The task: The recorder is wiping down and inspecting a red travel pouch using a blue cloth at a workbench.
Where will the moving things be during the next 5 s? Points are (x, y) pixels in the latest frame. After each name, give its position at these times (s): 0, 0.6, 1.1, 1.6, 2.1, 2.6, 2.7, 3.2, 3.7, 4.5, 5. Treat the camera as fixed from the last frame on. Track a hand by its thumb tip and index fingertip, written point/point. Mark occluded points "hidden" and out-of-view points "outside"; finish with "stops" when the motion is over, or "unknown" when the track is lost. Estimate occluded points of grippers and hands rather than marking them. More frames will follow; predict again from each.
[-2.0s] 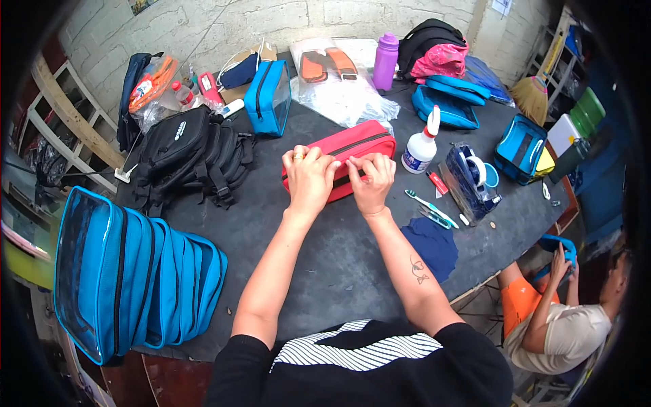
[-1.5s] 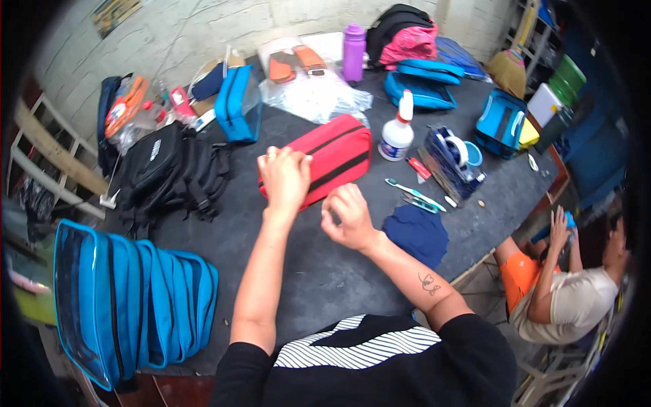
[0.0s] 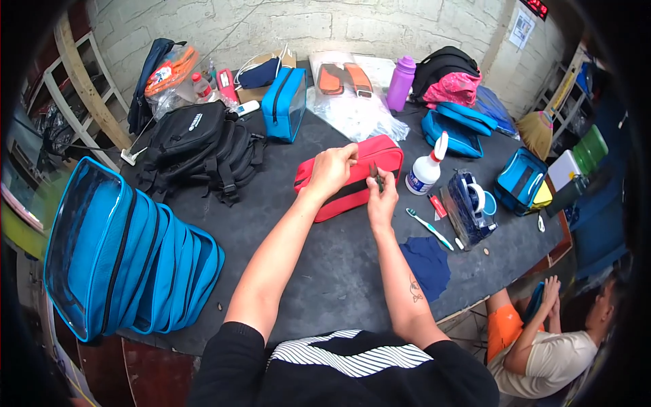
red zippered pouch with clear panel: (350, 177) (349, 175) (350, 175) (353, 175) (352, 173) (352, 177) (352, 177) (348, 163) (342, 176) (333, 169) (336, 189)
small teal thread snips: (377, 177) (359, 168) (360, 171) (385, 175) (367, 185) (397, 192) (412, 218) (430, 230) stops
left hand: (354, 158)/(355, 157) (350, 153)/(348, 151) (346, 151)/(346, 151) (352, 179)/(347, 169) (351, 179)/(347, 168) (300, 175)/(300, 159) (260, 192)/(259, 183) (308, 203)/(289, 175) (287, 181)/(278, 167) (294, 200)/(274, 161) (290, 194)/(288, 181)
right hand: (371, 178)/(376, 171) (359, 173)/(365, 168) (358, 175)/(365, 169) (383, 181)/(391, 173) (366, 190)/(372, 182) (398, 198)/(404, 192) (410, 219)/(419, 213) (393, 170)/(395, 158) (397, 174)/(395, 167) (386, 188)/(394, 169) (396, 183)/(395, 173)

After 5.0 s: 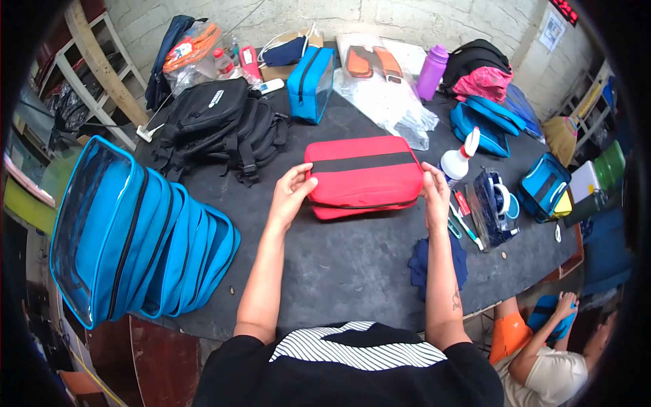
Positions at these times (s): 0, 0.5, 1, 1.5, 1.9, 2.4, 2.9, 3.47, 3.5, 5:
red zippered pouch with clear panel: (363, 177) (356, 156) (364, 158) (394, 157) (413, 162) (409, 164) (367, 156) (344, 181) (344, 181) (349, 191)
dark blue cloth: (437, 266) (437, 266) (437, 266) (437, 266) (437, 266) (437, 266) (437, 266) (437, 266) (437, 266) (348, 190)
left hand: (314, 178)/(312, 165) (292, 136)/(298, 130) (296, 152)/(302, 132) (378, 194)/(332, 133) (397, 204)/(355, 141) (392, 207)/(368, 158) (308, 153)/(306, 139) (298, 183)/(287, 179) (296, 184)/(288, 182) (321, 208)/(310, 214)
right hand: (423, 175)/(423, 165) (415, 151)/(404, 143) (424, 150)/(416, 136) (450, 166)/(425, 157) (451, 165)/(426, 153) (445, 162)/(417, 150) (434, 151)/(419, 143) (417, 229)/(430, 209) (420, 244)/(434, 224) (341, 183)/(340, 169)

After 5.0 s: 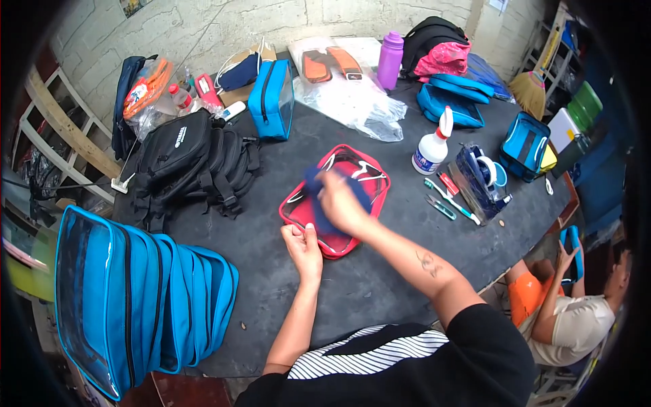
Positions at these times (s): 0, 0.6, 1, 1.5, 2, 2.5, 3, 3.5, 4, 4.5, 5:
red zippered pouch with clear panel: (335, 200) (315, 180) (338, 168) (350, 167) (339, 171) (324, 165) (342, 184) (334, 194) (338, 195) stops
dark blue cloth: (334, 201) (430, 212) (430, 212) (430, 212) (430, 212) (430, 212) (429, 216) (362, 235) (358, 262) (349, 250) (350, 252)
left hand: (310, 223)/(300, 232) (318, 222)/(309, 231) (334, 221)/(327, 223) (330, 223)/(322, 225) (306, 211)/(287, 205) (289, 135)/(287, 141) (350, 229)/(350, 223) (329, 239)/(317, 211) (307, 243)/(305, 214) stops
right hand: (324, 193)/(320, 179) (379, 193)/(383, 168) (337, 219)/(323, 195) (319, 220)/(314, 209) (394, 127)/(389, 123) (384, 128)/(382, 121) (405, 192)/(415, 169) (363, 246)/(360, 227) (350, 293)/(347, 262) (346, 277)/(337, 247) (343, 278)/(336, 242)

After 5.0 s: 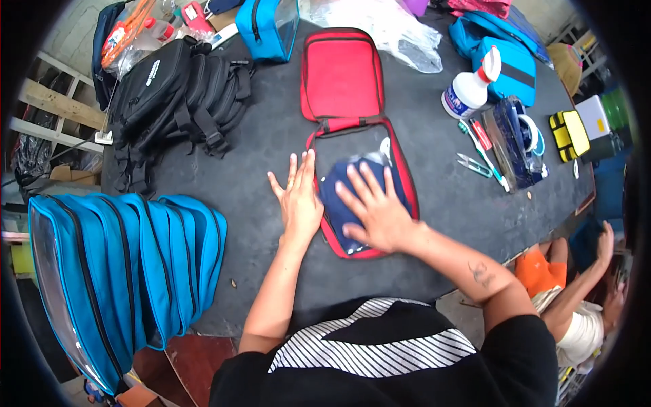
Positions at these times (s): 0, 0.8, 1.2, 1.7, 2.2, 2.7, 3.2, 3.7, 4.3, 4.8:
red zippered pouch with clear panel: (351, 132) (388, 150) (335, 133) (336, 130) (336, 129) (340, 135) (365, 186) (370, 178) (374, 176) (406, 93)
dark blue cloth: (358, 201) (491, 204) (350, 191) (323, 125) (329, 129) (429, 217) (482, 129) (355, 128) (480, 171) (480, 171)
left hand: (308, 189)/(309, 152) (318, 197)/(334, 184) (285, 157)/(295, 149) (300, 157)/(297, 152) (301, 155)/(296, 150) (299, 155)/(300, 140) (333, 179)/(324, 152) (332, 167)/(317, 137) (328, 213)/(336, 185) outside/(379, 9)
right hand: (347, 230)/(341, 186) (455, 161)/(453, 116) (317, 215)/(311, 163) (299, 130)/(303, 103) (305, 134)/(310, 110) (432, 201)/(413, 182) (477, 105)/(479, 83) (339, 146)/(324, 122) (435, 195)/(410, 167) (473, 18)/(436, 12)

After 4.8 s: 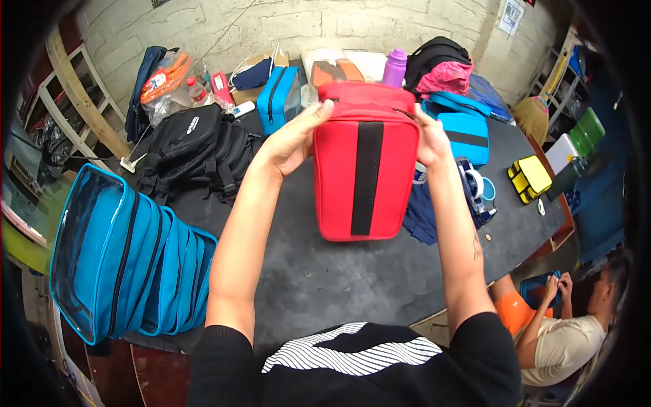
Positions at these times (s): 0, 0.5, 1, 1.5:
red zippered pouch with clear panel: (365, 163) (345, 179) (341, 171) (350, 198)
left hand: (330, 99)/(347, 108) (303, 148)/(345, 136) (338, 190)/(348, 146) (311, 181)/(307, 177)
right hand: (415, 103)/(391, 103) (375, 124)/(368, 126) (379, 105)/(385, 116) (335, 167)/(343, 171)

